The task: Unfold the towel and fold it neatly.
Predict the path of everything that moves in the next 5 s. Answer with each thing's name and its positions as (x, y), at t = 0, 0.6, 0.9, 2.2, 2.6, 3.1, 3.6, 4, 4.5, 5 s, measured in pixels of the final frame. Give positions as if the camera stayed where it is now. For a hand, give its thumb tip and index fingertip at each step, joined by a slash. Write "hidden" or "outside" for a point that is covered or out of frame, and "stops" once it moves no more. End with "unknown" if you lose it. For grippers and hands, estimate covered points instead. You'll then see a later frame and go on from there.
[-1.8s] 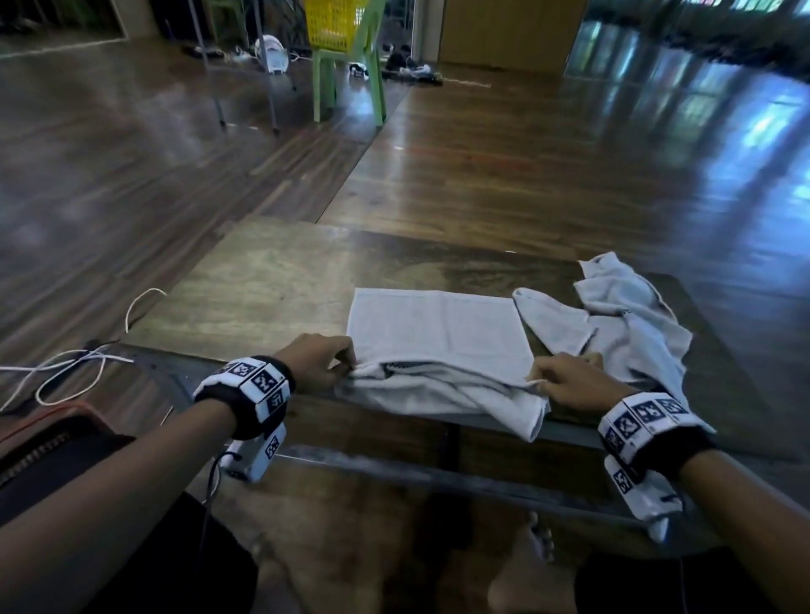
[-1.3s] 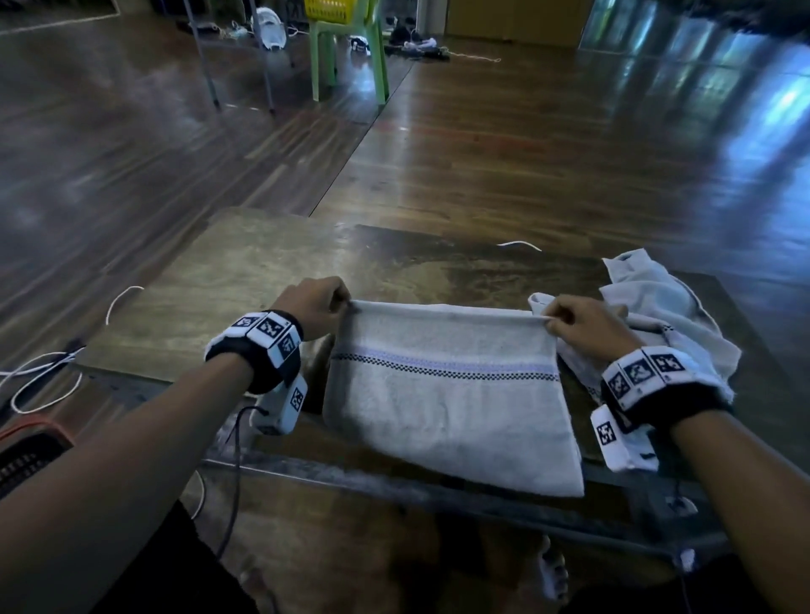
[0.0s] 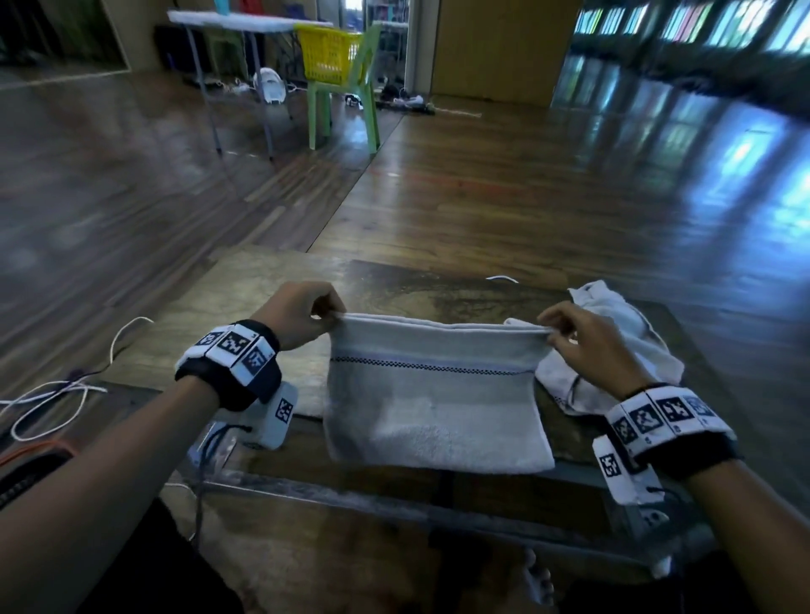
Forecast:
white towel with checkered stripe: (437, 395) (443, 355) (452, 268) (430, 405) (429, 371) (430, 356) (444, 386) (414, 386) (404, 381) (421, 366)
left hand: (333, 318)/(338, 315) (305, 226)/(304, 224) (294, 181)/(290, 177) (349, 351)/(349, 346) (352, 326)/(354, 319) (339, 367)/(342, 356) (355, 387)/(361, 389) (341, 389)/(321, 408) (342, 376)/(324, 379) (402, 389)/(401, 370)
right hand: (549, 336)/(541, 324) (615, 254)/(597, 244) (640, 200)/(624, 188) (512, 370)/(499, 366) (518, 338)/(516, 333) (524, 398)/(522, 394) (533, 391)/(519, 411) (391, 339)/(386, 333) (361, 324)/(366, 326) (445, 307)/(444, 319)

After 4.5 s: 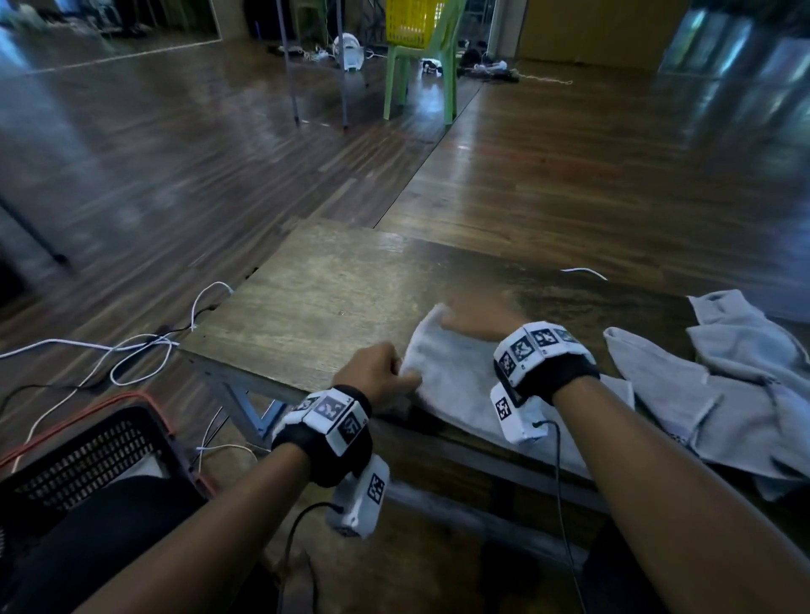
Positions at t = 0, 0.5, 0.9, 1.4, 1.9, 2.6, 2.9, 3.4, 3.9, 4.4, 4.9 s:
white towel with checkered stripe: (487, 390) (514, 379) (501, 386) (498, 397) (538, 447) (536, 446) (534, 441) (541, 441) (532, 436) (530, 437) (529, 430)
left hand: (418, 377)/(399, 378) (491, 406)/(492, 383) (525, 455)/(523, 430) (481, 372)/(494, 355) (498, 433)/(489, 439) (491, 382)/(483, 380) (482, 371)/(478, 372) (529, 418)/(517, 384) (516, 401)/(497, 364) (476, 398)/(456, 404) (483, 401)/(468, 419)
right hand: (442, 318)/(447, 321) (546, 310)/(544, 325) (558, 369)/(558, 367) (548, 411)/(508, 406) (580, 407)/(551, 390) (564, 389)/(567, 387) (563, 381)/(566, 379) (557, 395)/(550, 385) (553, 405)/(548, 373) (574, 411)/(583, 432) (570, 414)/(569, 417)

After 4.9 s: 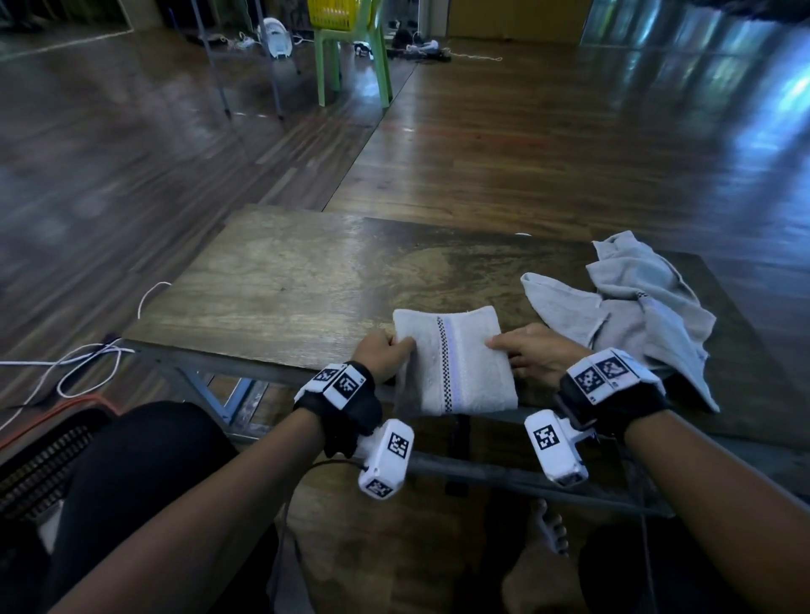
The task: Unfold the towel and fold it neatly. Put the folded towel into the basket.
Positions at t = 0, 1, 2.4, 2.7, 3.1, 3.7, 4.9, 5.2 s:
white towel with checkered stripe: (453, 362) (4, 473) (34, 515) (46, 505) (55, 508) (59, 507) outside hidden
left hand: (412, 343)/(398, 358) (27, 355)/(26, 321) (11, 540)/(23, 528) (25, 532)/(28, 525) (28, 534)/(25, 528) (53, 516)/(29, 507) outside outside
right hand: (485, 344)/(488, 349) (234, 283)/(226, 286) (84, 474)/(89, 483) (86, 464)/(95, 468) (101, 468)/(102, 472) (92, 479)/(89, 465) (10, 425)/(56, 416) (89, 319)/(136, 308)

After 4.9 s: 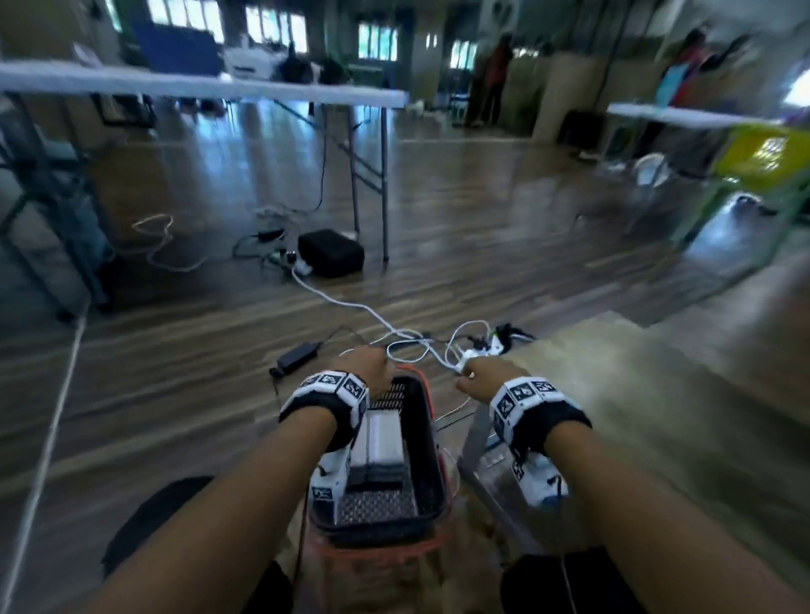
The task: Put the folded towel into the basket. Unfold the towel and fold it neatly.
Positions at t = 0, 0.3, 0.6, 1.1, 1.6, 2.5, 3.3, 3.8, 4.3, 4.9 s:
left hand: (395, 368)/(389, 368) (505, 348)/(490, 346) (739, 418)/(706, 396) outside outside outside outside unknown
right hand: (453, 383)/(467, 393) (591, 371)/(605, 376) outside outside outside unknown

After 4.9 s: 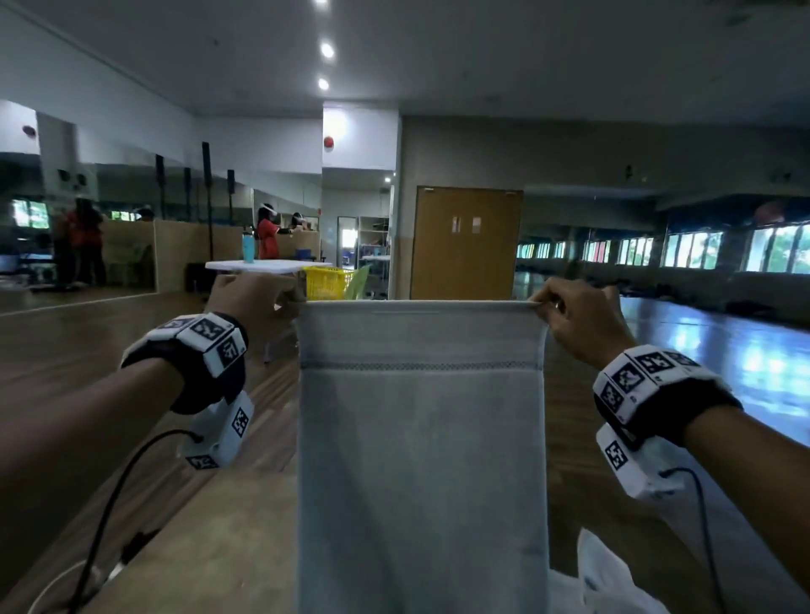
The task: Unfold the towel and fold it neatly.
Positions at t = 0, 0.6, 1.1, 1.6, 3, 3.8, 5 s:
white towel with checkered stripe: (423, 462) outside outside outside outside outside outside
left hand: (293, 308)/(300, 308) outside outside outside outside outside outside
right hand: (540, 300)/(535, 305) outside outside outside outside outside outside

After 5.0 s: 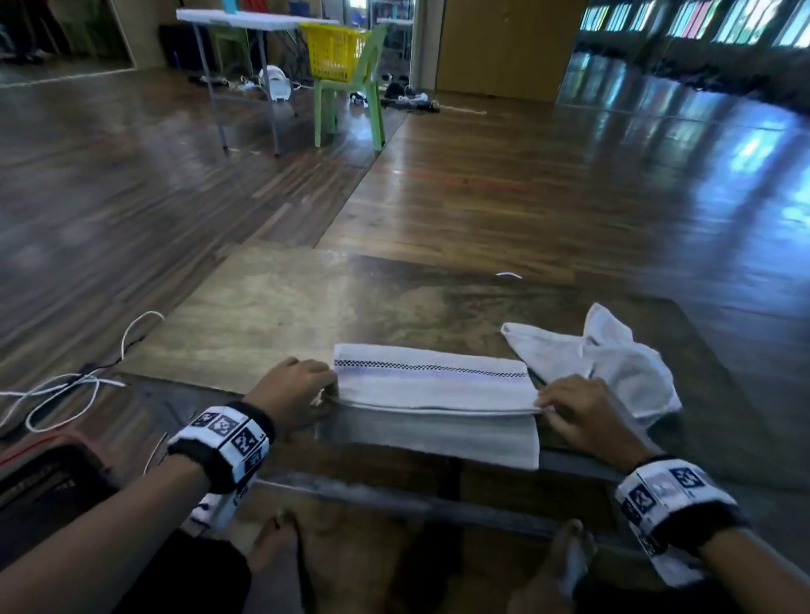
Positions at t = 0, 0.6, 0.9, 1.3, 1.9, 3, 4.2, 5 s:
white towel with checkered stripe: (434, 395) (447, 363) (443, 367) (441, 369) (439, 382) (437, 399) (402, 373) (451, 375)
left hand: (324, 413)/(326, 403) (358, 360)/(358, 359) (338, 384)/(342, 378) (341, 394)/(347, 389) (329, 425)/(336, 402) (360, 343)/(359, 321) (473, 478)/(475, 433) (440, 383)/(437, 374)
right hand: (549, 413)/(540, 406) (545, 380)/(537, 375) (552, 398)/(543, 385) (547, 418)/(536, 402) (541, 464)/(533, 430) (522, 358)/(518, 344) (501, 371)/(500, 367) (520, 356)/(510, 332)

